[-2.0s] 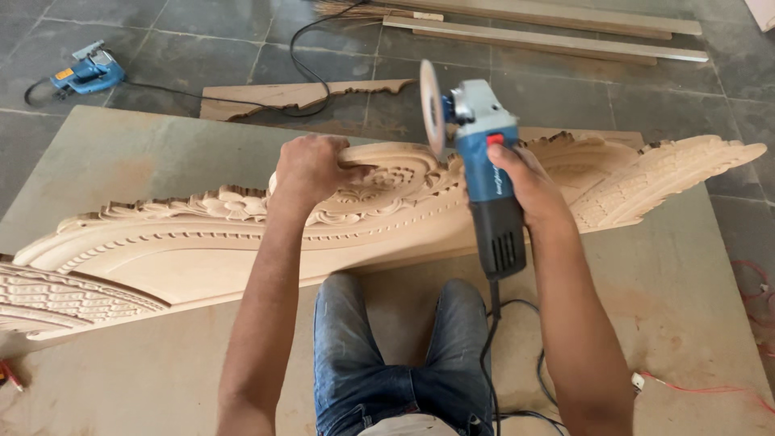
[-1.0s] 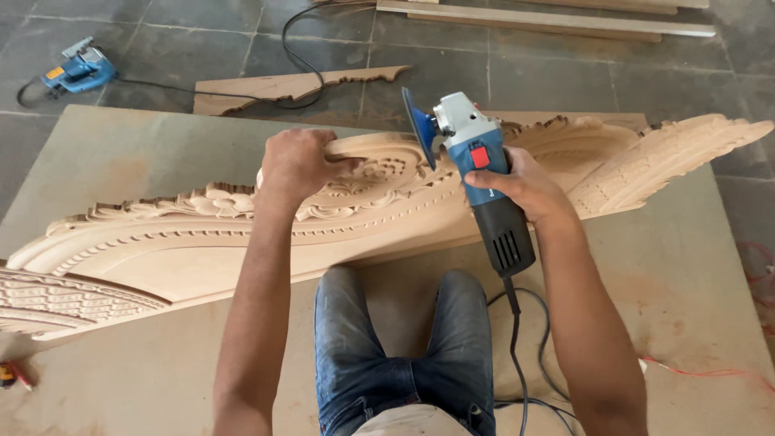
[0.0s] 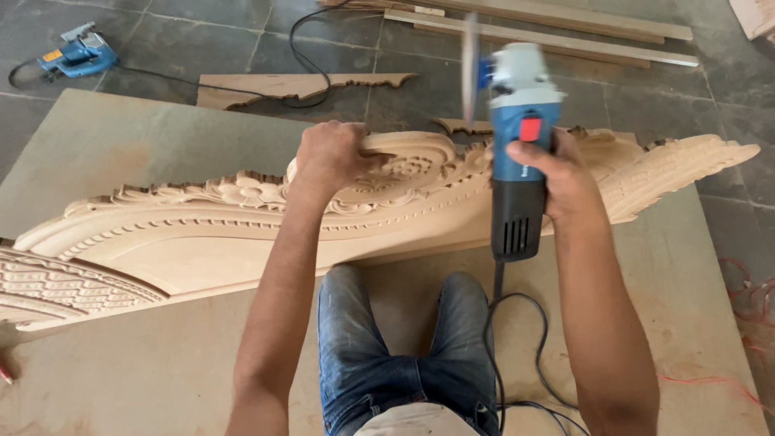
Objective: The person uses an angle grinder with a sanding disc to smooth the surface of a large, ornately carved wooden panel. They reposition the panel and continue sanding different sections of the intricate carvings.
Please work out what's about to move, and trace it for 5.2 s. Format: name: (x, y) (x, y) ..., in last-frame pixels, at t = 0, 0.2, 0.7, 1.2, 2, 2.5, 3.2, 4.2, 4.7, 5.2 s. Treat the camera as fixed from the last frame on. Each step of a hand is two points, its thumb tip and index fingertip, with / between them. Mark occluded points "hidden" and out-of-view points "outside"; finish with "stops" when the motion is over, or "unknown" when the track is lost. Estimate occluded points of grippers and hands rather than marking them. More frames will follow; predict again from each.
blue angle grinder with sanding disc: (522, 145) (548, 157) (516, 181) (529, 185) (512, 187) (512, 186) (478, 168) (521, 174) (514, 174) (484, 165)
large carved wooden panel: (375, 218) (385, 216) (394, 216) (395, 216) (392, 218) (392, 218) (373, 218) (389, 217) (388, 218) (374, 219)
right hand: (509, 153)/(504, 128) (551, 154)/(530, 141) (555, 170)/(499, 174) (564, 172)/(510, 171) (507, 191)/(495, 179) (506, 189)/(494, 178) (459, 178)/(462, 162) (522, 176)/(502, 167) (508, 180)/(495, 171) (467, 176)/(473, 154)

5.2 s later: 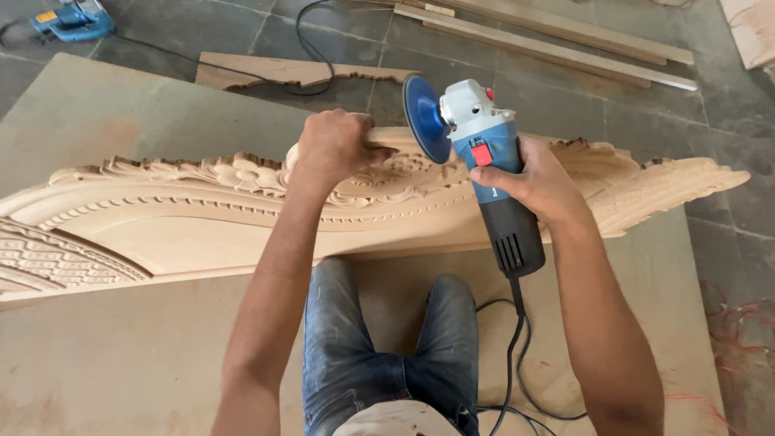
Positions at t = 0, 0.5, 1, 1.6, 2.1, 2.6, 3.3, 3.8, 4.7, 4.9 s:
blue angle grinder with sanding disc: (492, 165) (501, 145) (579, 193) (548, 191) (528, 190) (527, 190) (522, 187) (524, 184) (540, 185) (540, 189)
left hand: (393, 158)/(364, 141) (395, 158)/(369, 137) (419, 139)/(429, 124) (409, 157)/(404, 128) (416, 159)/(404, 130) (417, 154)/(400, 135) (417, 153)/(399, 136) (417, 154)/(399, 138) (427, 150)/(396, 134) (426, 148)/(396, 130)
right hand: (474, 174)/(480, 153) (490, 156)/(484, 134) (612, 192)/(557, 179) (569, 176)/(529, 175) (518, 199)/(513, 182) (513, 198)/(513, 181) (510, 197)/(509, 180) (515, 191)/(508, 169) (572, 166)/(522, 166) (566, 174)/(521, 171)

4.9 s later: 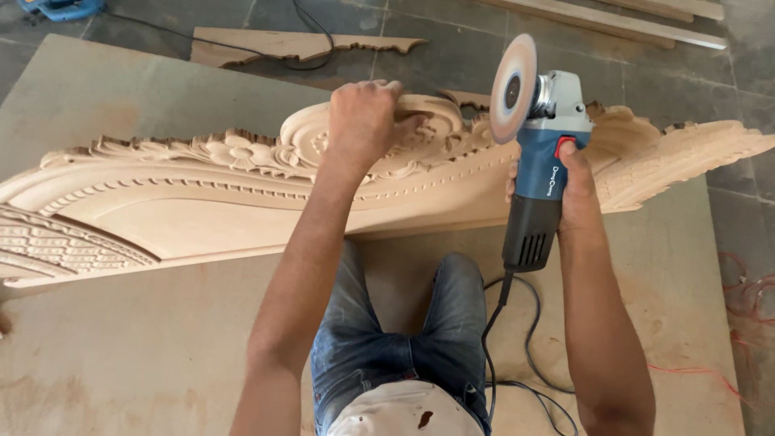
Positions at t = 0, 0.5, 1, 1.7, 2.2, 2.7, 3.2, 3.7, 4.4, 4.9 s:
blue angle grinder with sanding disc: (545, 163) (537, 162) (534, 169) (593, 232) (547, 225) (535, 220) (540, 227) (540, 229) (552, 164) (537, 145)
left hand: (424, 122)/(392, 105) (420, 110)/(389, 90) (416, 110)/(386, 85) (428, 107)/(395, 84) (415, 103)/(386, 75) (426, 102)/(394, 74) (429, 109)/(394, 86) (424, 109)/(389, 86) (426, 121)/(390, 101) (426, 119)/(392, 101)
right hand: (572, 146)/(525, 145) (568, 153)/(519, 156) (564, 163)/(513, 158) (637, 246)/(573, 219) (587, 240)/(535, 219) (569, 236)/(520, 215) (577, 235)/(524, 216) (552, 242)/(524, 213) (531, 168)/(532, 151) (556, 122)/(524, 132)

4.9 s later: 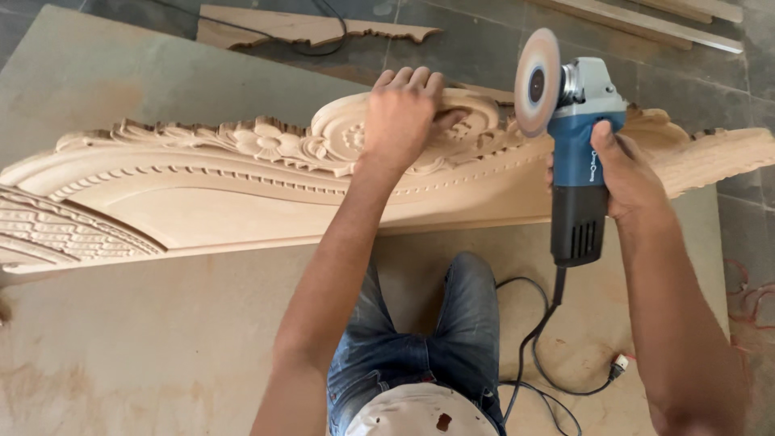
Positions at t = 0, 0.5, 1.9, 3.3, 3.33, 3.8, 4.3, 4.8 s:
blue angle grinder with sanding disc: (581, 149) (573, 153) (566, 149) (571, 151) (570, 151) (563, 161) (575, 158) (593, 158)
right hand: (610, 127)/(564, 134) (553, 159)/(557, 140) (547, 156)/(552, 139) (554, 153)/(550, 140) (554, 153)/(550, 141) (544, 164)/(549, 152) (569, 155)/(558, 140) (616, 141)/(573, 140)

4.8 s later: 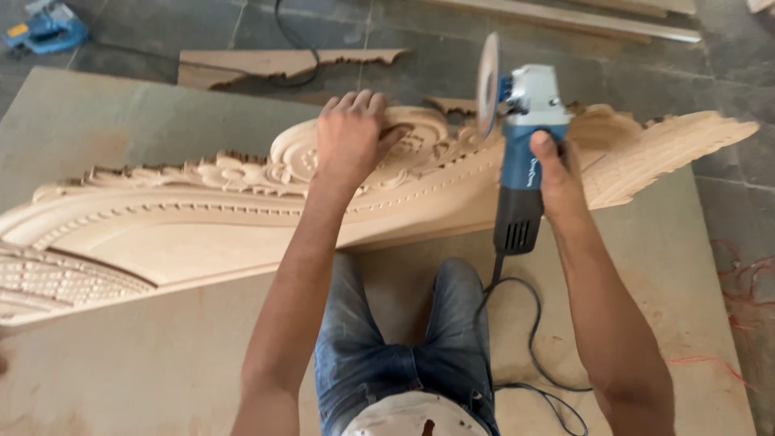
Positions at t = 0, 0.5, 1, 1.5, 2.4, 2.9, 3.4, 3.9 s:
blue angle grinder with sanding disc: (529, 155) (513, 154) (506, 158) (505, 157) (502, 153) (504, 154) (531, 158) (586, 176)
left hand: (406, 135)/(379, 114) (403, 137)/(378, 116) (407, 136)/(377, 117) (406, 135)/(377, 115) (409, 137)/(377, 117) (409, 136)/(378, 116) (408, 137)/(375, 121) (405, 116)/(371, 125)
right hand: (542, 137)/(513, 140) (502, 154)/(498, 144) (491, 168)/(491, 150) (489, 167)/(493, 152) (490, 157)/(488, 143) (490, 160)/(490, 147) (540, 163)/(516, 144) (636, 173)/(578, 162)

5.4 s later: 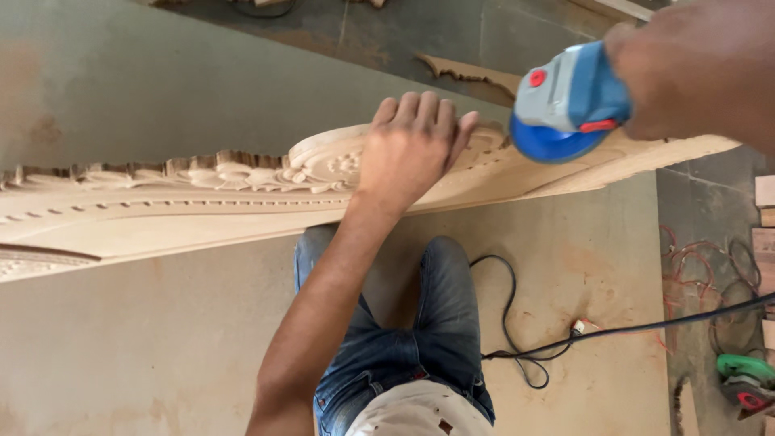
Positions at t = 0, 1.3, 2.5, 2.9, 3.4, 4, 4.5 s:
blue angle grinder with sanding disc: (593, 87) (620, 100) (588, 91) (577, 95) (604, 69) (626, 92) (639, 102)
large carved wooden panel: (375, 194) (428, 199) (392, 193) (389, 194) (392, 195) (402, 205) (422, 210)
right hand: (651, 123)/(641, 58) (662, 137)/(664, 77) (667, 118)/(638, 68) (639, 109)/(629, 71) (664, 116)/(651, 56) (658, 143)/(683, 81) (651, 153)/(689, 93)

